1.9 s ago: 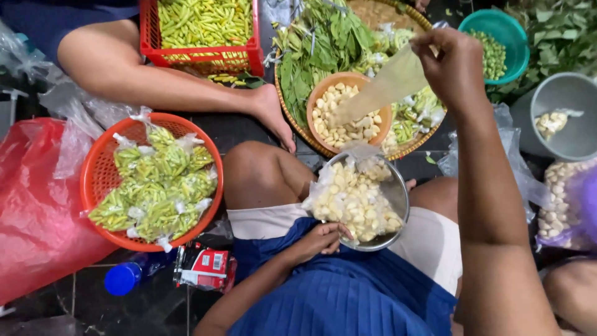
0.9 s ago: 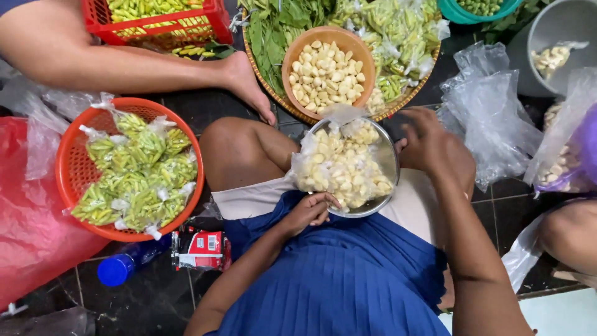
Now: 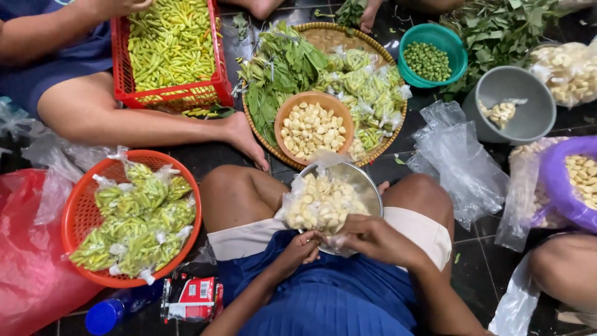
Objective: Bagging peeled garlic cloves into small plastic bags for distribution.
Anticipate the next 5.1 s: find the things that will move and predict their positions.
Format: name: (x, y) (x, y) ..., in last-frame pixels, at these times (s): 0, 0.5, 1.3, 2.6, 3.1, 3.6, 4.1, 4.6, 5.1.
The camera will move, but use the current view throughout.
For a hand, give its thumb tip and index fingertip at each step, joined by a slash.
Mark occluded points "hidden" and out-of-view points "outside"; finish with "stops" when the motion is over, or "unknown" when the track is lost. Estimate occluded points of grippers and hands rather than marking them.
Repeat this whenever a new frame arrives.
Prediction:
small clear plastic garlic bag: (336, 239) (325, 252) (327, 243) (401, 163) (370, 109) (340, 102) (324, 96) (326, 105) (326, 101)
left hand: (317, 242)/(326, 243) (313, 248)/(321, 243) (322, 260)/(320, 265) (330, 269)/(332, 276) (325, 250)/(329, 254) (324, 251)/(331, 256) (327, 250)/(333, 256) (328, 252)/(334, 259) (329, 256)/(335, 261)
right hand: (340, 243)/(335, 243) (314, 230)/(315, 231) (329, 205)/(322, 200) (442, 150)/(427, 144) (399, 92)/(400, 89) (350, 88)/(354, 88) (344, 79)/(348, 79) (348, 78)/(356, 77) (349, 73)/(355, 73)

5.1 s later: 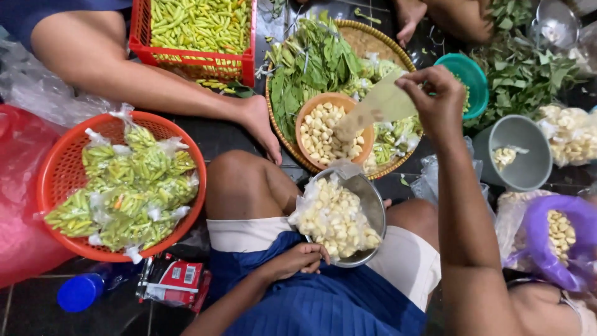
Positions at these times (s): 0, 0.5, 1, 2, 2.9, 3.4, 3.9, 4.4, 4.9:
small clear plastic garlic bag: (375, 105) (401, 95) (491, 222) (493, 234) stops
small clear plastic garlic bag: hidden hidden hidden (352, 203) (318, 254) (342, 259) (323, 242) (376, 189) (340, 151)
left hand: (321, 258)/(327, 264) (319, 250)/(325, 257) (318, 245)/(323, 253) (315, 243)/(323, 250) (309, 257)/(322, 231) (328, 259)/(340, 257) (319, 258)/(323, 261) (328, 246)/(344, 219) (316, 248)/(331, 242)
right hand: (399, 80)/(405, 82) (452, 73)/(459, 74) (505, 222)/(530, 229) (344, 190)/(349, 189) (316, 247)/(321, 247) (350, 235)/(357, 236) (342, 233)/(327, 222) (405, 210)/(410, 191) (369, 141)/(372, 143)

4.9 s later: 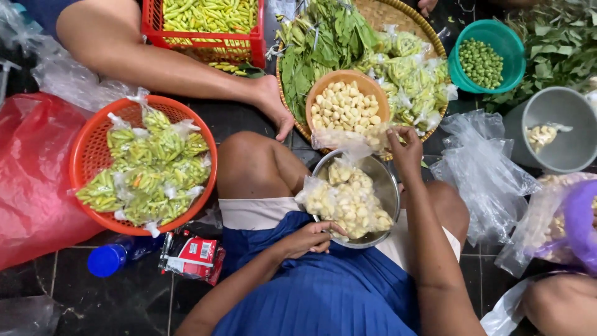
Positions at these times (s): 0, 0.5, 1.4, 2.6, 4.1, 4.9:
small clear plastic garlic bag: (359, 139) (373, 126) (390, 103) (455, 108) (518, 236) (518, 236)
small clear plastic garlic bag: hidden hidden hidden hidden (362, 189) (346, 222)
left hand: (330, 238)/(345, 233) (330, 239)/(346, 237) (333, 237)/(345, 240) (329, 238)/(341, 243) (327, 237)/(341, 240) (327, 237)/(343, 221)
right hand: (390, 129)/(394, 131) (405, 109)/(410, 109) (419, 75)/(424, 76) (526, 91)/(528, 93) (358, 171)/(358, 166) (356, 218)/(357, 201)

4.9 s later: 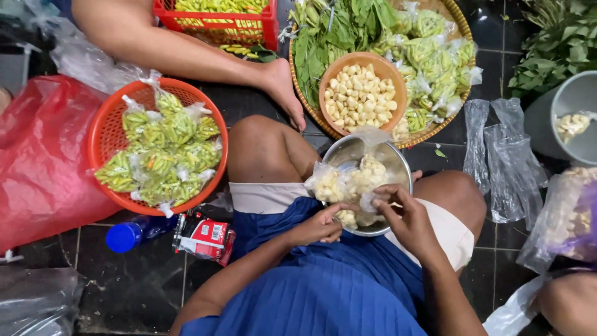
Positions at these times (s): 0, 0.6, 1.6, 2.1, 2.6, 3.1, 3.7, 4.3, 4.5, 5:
small clear plastic garlic bag: (362, 210) (343, 214) (351, 225) (426, 143) (402, 96) (416, 88) (418, 92) (424, 78) (441, 68) (511, 125)
left hand: (343, 224)/(359, 209) (340, 225)/(349, 214) (350, 245)/(337, 250) (344, 205)/(353, 175) (351, 228)/(367, 223) (350, 232)/(359, 238) (339, 238)/(351, 237) (349, 234)/(359, 236) (350, 231)/(359, 233) (345, 234)/(355, 237)
right hand: (373, 205)/(374, 189) (346, 220)/(336, 215) (371, 208)/(345, 207) (470, 140)/(473, 133) (438, 77)/(445, 82) (462, 61)/(472, 66) (436, 62)/(440, 61) (464, 51)/(473, 54) (501, 49)/(506, 52) outside

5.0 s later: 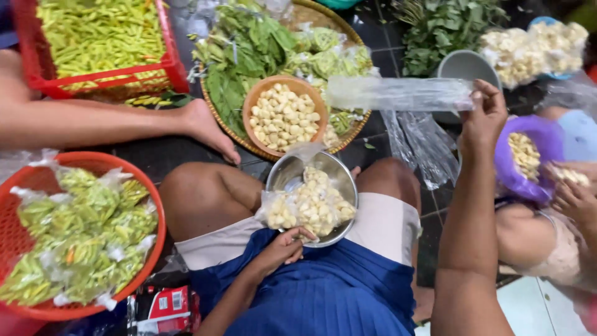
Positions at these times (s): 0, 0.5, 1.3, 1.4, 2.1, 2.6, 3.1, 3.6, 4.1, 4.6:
small clear plastic garlic bag: (401, 94) (452, 119) (414, 134) stops
small clear plastic garlic bag: (316, 179) (316, 179) (304, 172) (307, 166) (304, 236) (318, 242) (303, 229) (309, 217) (264, 206) (264, 206)
small clear plastic garlic bag: hidden hidden (272, 206) (272, 206) (272, 206) (272, 206) (272, 206) (272, 206) (273, 212) (302, 238)
left hand: (304, 241)/(314, 240) (302, 237)/(313, 234) (296, 237)/(309, 234) (297, 238)/(308, 234) (302, 256)/(307, 247) (303, 260)/(311, 235) (302, 253)/(306, 249) (318, 267)/(313, 271) (306, 260)/(303, 260) (298, 253)/(298, 230)
right hand: (477, 92)/(478, 83) (451, 167)/(462, 158) (308, 182)/(311, 164) (313, 176)/(315, 154) (325, 230)/(313, 218) (334, 235)/(317, 229) (287, 259)/(275, 257) (390, 190)/(402, 177) (277, 201)/(258, 190) (298, 250)/(301, 245)

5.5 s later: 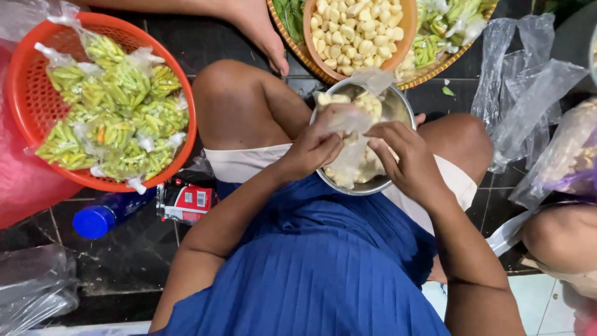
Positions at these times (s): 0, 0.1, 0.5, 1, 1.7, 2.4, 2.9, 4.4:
small clear plastic garlic bag: (347, 163) (345, 157) (341, 160) (413, 176) (368, 168) (398, 263) (397, 167) (386, 210)
small clear plastic garlic bag: (343, 117) (380, 100) stops
left hand: (337, 135)/(354, 101) (331, 128)/(331, 77) (316, 163)/(301, 121) (370, 160)/(389, 140) (336, 183)/(347, 134) (351, 199)/(336, 203) (345, 171)/(350, 126) (338, 178)/(334, 133)
right hand: (371, 145)/(365, 136) (349, 184)/(348, 172) (356, 156)/(350, 153) (436, 155)/(442, 144) (390, 169)/(384, 161) (432, 191)/(437, 192) (432, 138)/(443, 109) (360, 210)/(375, 193)

